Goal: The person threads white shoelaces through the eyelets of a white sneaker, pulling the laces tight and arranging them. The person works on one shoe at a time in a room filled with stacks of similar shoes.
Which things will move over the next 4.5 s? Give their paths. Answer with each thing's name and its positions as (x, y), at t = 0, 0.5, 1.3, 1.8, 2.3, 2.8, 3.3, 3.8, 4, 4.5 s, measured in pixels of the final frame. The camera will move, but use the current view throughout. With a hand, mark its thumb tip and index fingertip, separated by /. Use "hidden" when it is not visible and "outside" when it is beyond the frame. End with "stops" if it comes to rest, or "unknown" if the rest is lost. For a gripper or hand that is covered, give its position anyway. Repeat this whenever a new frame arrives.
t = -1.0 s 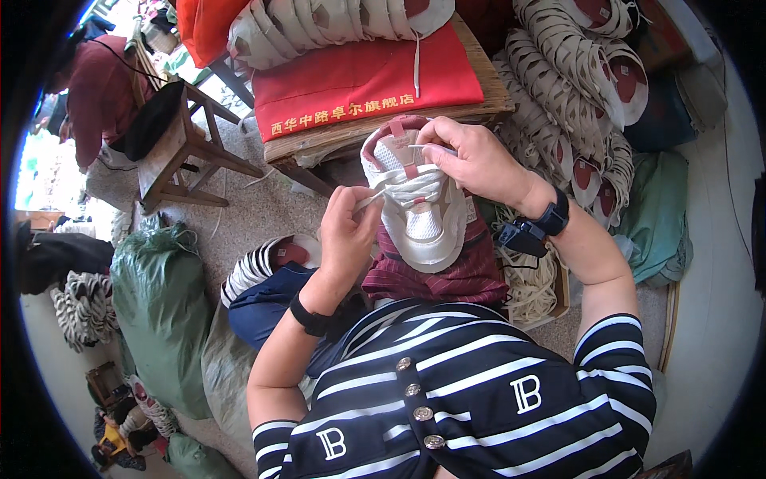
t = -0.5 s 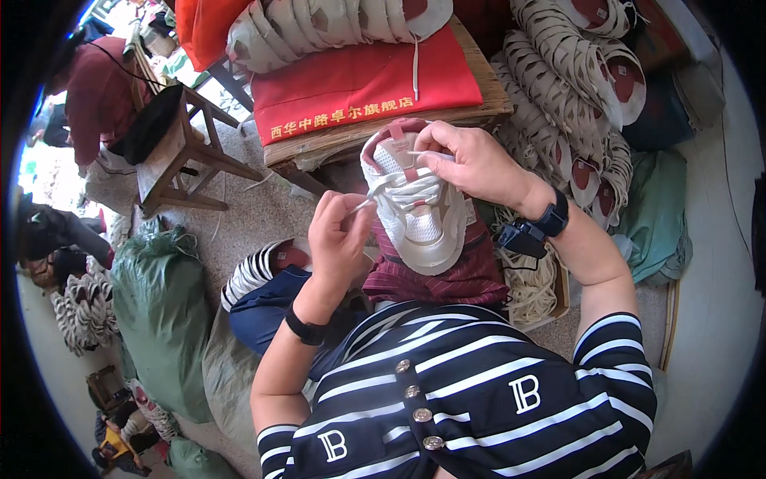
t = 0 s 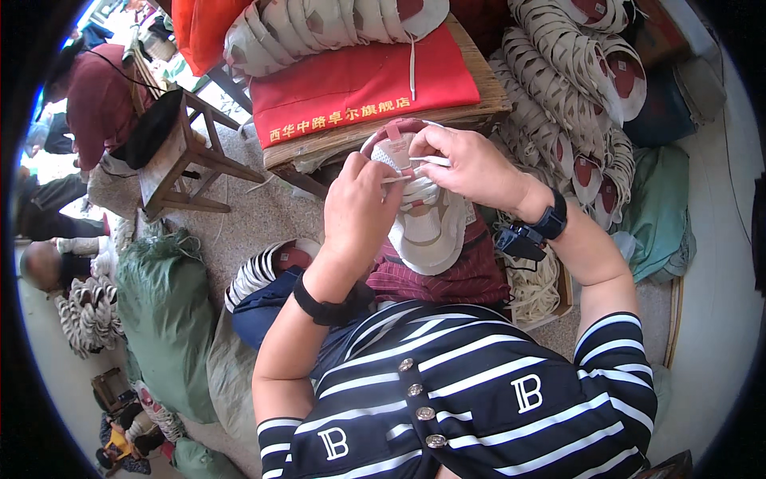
white shoelace: (413, 183) (412, 185) (418, 186) (414, 187) (397, 184) (401, 183) (408, 185) (410, 185) (409, 185) (419, 189)
left hand: (397, 186)/(388, 177) (379, 182)/(374, 176) (398, 191)/(387, 185) (407, 214)/(396, 214) (185, 272)/(215, 279) (178, 223)/(192, 212) (322, 184)/(329, 168) (365, 188)/(372, 192) (367, 189)/(374, 195) (385, 186)/(380, 185)
right hand: (425, 169)/(418, 151) (423, 168)/(418, 153) (422, 171)/(416, 155) (421, 171)/(420, 156) (445, 164)/(435, 153) (482, 137)/(469, 135) (469, 152)/(454, 146) (457, 162)/(447, 126) (454, 168)/(439, 113) (446, 168)/(410, 118)

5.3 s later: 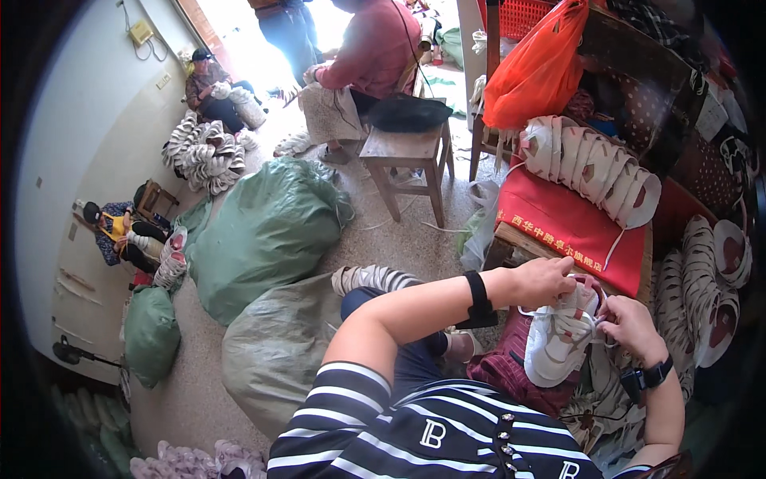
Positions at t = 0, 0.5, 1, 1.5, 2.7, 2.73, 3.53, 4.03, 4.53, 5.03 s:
white shoelace: (571, 320) (570, 323) (588, 316) (587, 321) (566, 316) stops
left hand: (549, 306)/(562, 294) (559, 302)/(556, 299) (619, 264)/(618, 265) (588, 294)/(590, 291) (540, 293)/(536, 303) (541, 292)/(537, 303) (547, 294)/(539, 291) (551, 291)/(553, 286) (573, 274)/(568, 278) (545, 307)/(547, 296)
right hand: (601, 329)/(604, 317) (588, 314)/(595, 315) (616, 290)/(609, 290) (603, 266)/(595, 264) (599, 318)/(604, 314) (599, 318)/(604, 312) (596, 313)/(589, 308) (597, 316)/(595, 311) (588, 282)/(589, 286) (583, 340)/(594, 335)

